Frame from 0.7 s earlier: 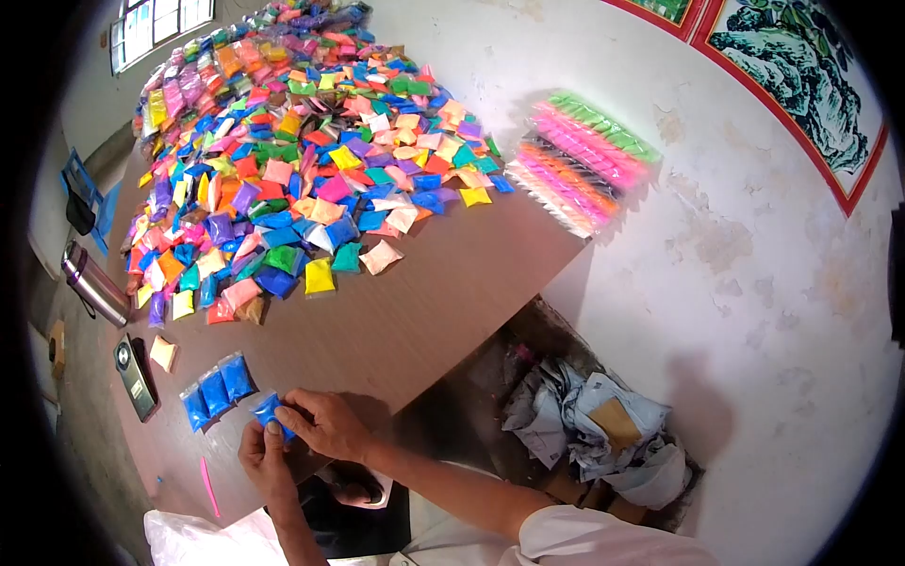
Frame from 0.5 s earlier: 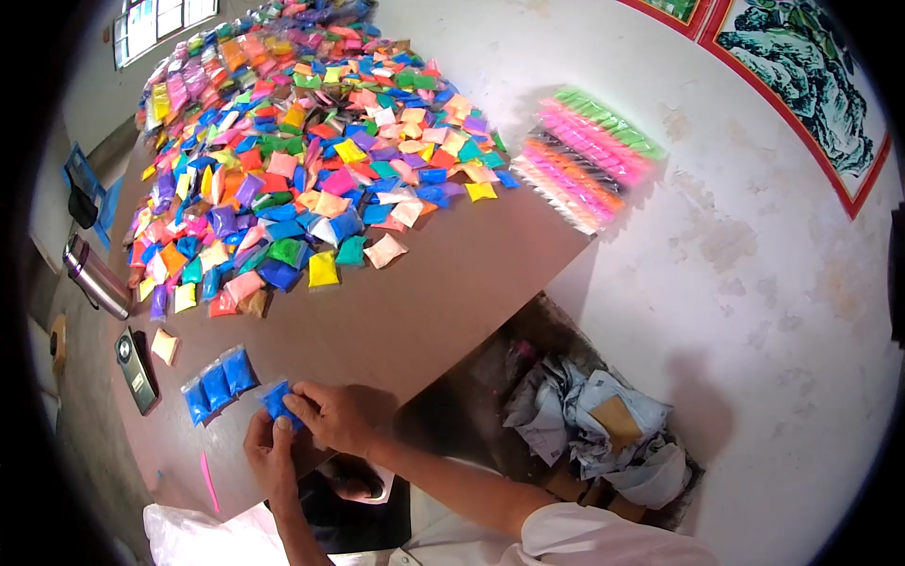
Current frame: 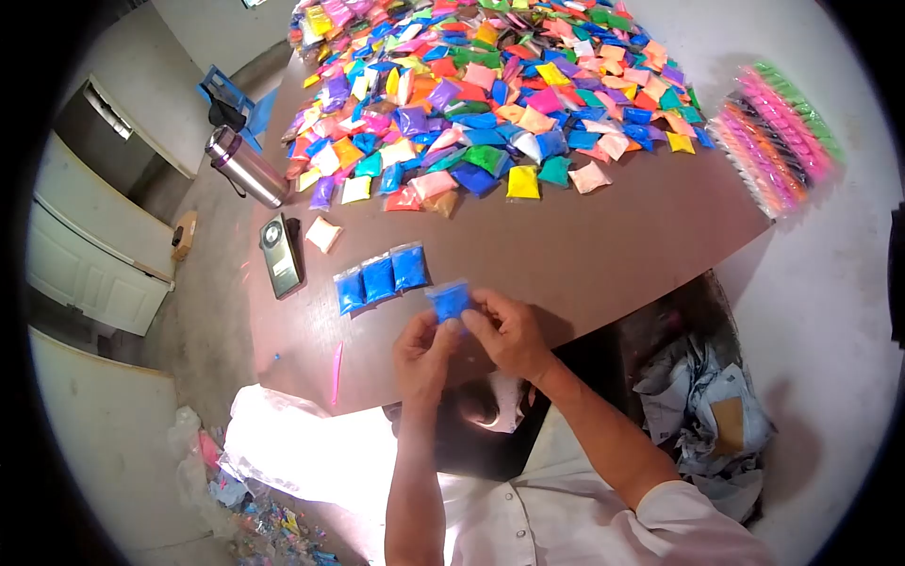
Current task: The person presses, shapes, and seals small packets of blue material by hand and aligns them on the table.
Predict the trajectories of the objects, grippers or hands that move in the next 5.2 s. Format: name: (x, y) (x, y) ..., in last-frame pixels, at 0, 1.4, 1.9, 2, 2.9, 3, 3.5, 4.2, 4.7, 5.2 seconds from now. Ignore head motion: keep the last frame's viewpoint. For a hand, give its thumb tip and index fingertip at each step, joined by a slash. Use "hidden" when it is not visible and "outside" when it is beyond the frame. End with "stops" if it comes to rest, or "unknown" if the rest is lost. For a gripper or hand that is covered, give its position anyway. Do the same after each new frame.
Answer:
small blue clay packet: (451, 303) (460, 314) (459, 319) (459, 321) (465, 331) (467, 337) (485, 423) (494, 451) (492, 493) (485, 496)
left hand: (452, 322)/(450, 312) (453, 324)/(453, 312) (454, 322)/(453, 313) (453, 322)/(454, 315) (451, 322)/(454, 320) (459, 327)/(462, 328) (472, 408)/(474, 399) (423, 450)/(441, 446) (473, 489)/(479, 481) (480, 498)/(486, 496)
right hand: (466, 316)/(466, 301) (470, 318)/(469, 305) (468, 317)/(468, 305) (467, 317)/(467, 307) (470, 313)/(468, 308) (474, 320)/(472, 318) (488, 425)/(486, 401) (496, 464)/(498, 440) (505, 505)/(499, 478) (501, 499)/(490, 476)

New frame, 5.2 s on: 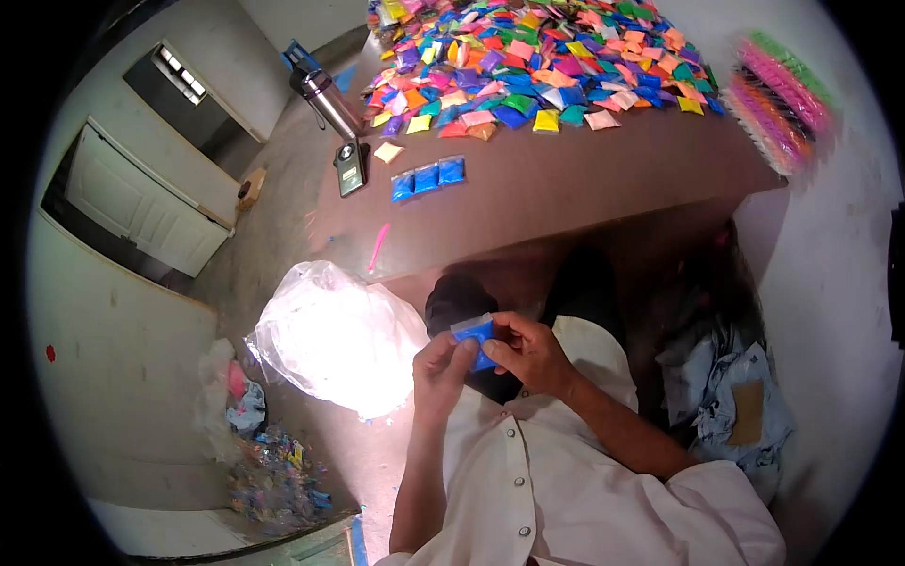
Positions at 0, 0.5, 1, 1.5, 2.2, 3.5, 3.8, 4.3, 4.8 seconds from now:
small blue clay packet: (475, 342) (522, 317) (532, 312) (534, 314) (533, 327) (536, 288) (550, 254) (581, 223) (523, 206)
left hand: (470, 342)/(476, 344) (519, 324)/(522, 317) (533, 321)/(529, 312) (528, 331)/(525, 322) (525, 319)/(527, 313) (527, 299)/(529, 295) (545, 262)/(543, 264) (568, 232)/(567, 231) (517, 200)/(519, 201)
right hand: (489, 345)/(484, 325) (529, 320)/(525, 305) (543, 324)/(539, 303) (546, 317)/(542, 301) (542, 325)/(535, 315) (545, 294)/(545, 275) (558, 268)/(558, 245) (593, 232)/(591, 214) (531, 204)/(528, 194)

